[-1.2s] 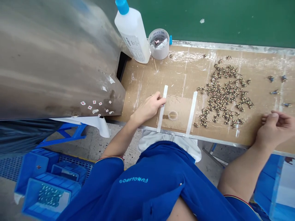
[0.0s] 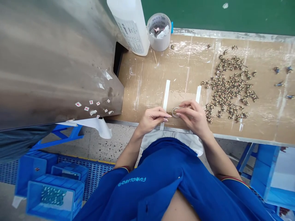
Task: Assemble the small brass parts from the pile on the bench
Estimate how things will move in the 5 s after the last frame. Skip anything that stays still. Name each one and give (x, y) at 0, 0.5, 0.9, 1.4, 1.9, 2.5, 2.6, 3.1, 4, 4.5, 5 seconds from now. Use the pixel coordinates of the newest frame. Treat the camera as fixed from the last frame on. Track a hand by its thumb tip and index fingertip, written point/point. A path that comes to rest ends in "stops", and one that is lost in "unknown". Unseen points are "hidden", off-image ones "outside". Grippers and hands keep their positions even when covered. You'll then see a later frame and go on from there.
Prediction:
right hand: (177, 112)/(174, 113) (180, 110)/(176, 113) (186, 110)/(182, 111) (179, 112)/(176, 116) (176, 114)/(173, 117) (181, 113)/(178, 115) (185, 111)/(181, 113) (216, 111)/(212, 111) (211, 112)/(207, 111) (217, 109)/(216, 106) (214, 110)/(211, 110)

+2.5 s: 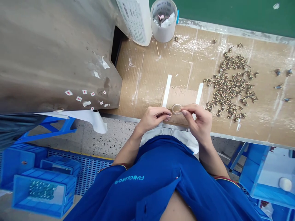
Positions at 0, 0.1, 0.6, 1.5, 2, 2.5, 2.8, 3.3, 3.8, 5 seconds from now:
small blue part: (170, 115) (170, 116) (170, 116) (170, 115) (170, 116) (170, 116) (169, 117) (171, 120) (182, 123) (180, 124)
small brass part: hidden hidden hidden hidden hidden hidden hidden (211, 111) (207, 116) (182, 123)
left hand: (172, 116)/(172, 117) (172, 116)/(172, 117) (171, 117)/(171, 116) (171, 116)/(171, 116) (171, 116)/(170, 117) (171, 116)/(170, 117) (171, 118)/(169, 117) (172, 121)/(171, 121) (182, 124)/(183, 125) (181, 124)/(178, 127)
right hand: (183, 110)/(179, 112) (186, 108)/(182, 110) (217, 110)/(212, 110) (211, 111)/(208, 109) (217, 108)/(216, 105) (215, 109)/(211, 109) (212, 108)/(209, 109) (212, 109)/(207, 111) (206, 115)/(206, 114) (181, 125)/(183, 128)

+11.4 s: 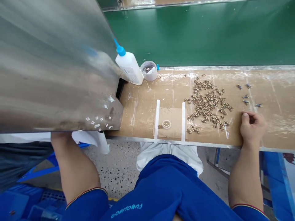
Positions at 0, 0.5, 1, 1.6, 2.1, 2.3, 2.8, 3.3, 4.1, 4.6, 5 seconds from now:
thin wooden applicator stick: (166, 124) (166, 124) (166, 124) (166, 124) (166, 124) (168, 125) (168, 125) (171, 125) (169, 131) stops
small blue part: hidden (77, 148) (140, 139) (156, 131) (166, 136) (166, 135) stops

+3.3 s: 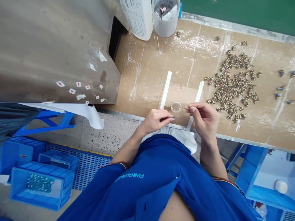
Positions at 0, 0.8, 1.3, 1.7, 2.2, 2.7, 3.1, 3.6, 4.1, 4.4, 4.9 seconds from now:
thin wooden applicator stick: (183, 109) (178, 116) (178, 116) (179, 116) (177, 108) stops
small brass part: hidden hidden hidden hidden hidden hidden (207, 104) (213, 106) (179, 120) (177, 119) (176, 120)
right hand: (190, 107)/(186, 109) (183, 114)/(180, 117) (183, 115)/(179, 118) (187, 113)/(183, 115) (183, 107)/(180, 105) (207, 105)/(206, 106) (206, 106)/(203, 105) (216, 106)/(210, 106) (182, 119)/(181, 119) (178, 120)/(177, 118) (174, 121)/(175, 122)

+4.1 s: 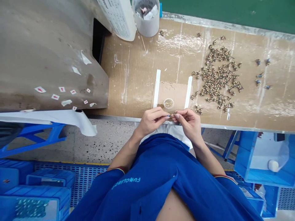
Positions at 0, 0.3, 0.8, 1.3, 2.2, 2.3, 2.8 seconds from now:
left hand: (169, 116)/(170, 117) (169, 116)/(169, 119) (169, 117)/(167, 120) (168, 117)/(166, 121) (169, 119)/(168, 120) (169, 119)/(169, 120) (167, 117)/(164, 122)
right hand: (175, 114)/(175, 115) (171, 115)/(171, 115) (168, 117)/(169, 118) (167, 118)/(171, 120) (169, 118)/(170, 119) (170, 118)/(170, 119) (168, 118)/(170, 122)

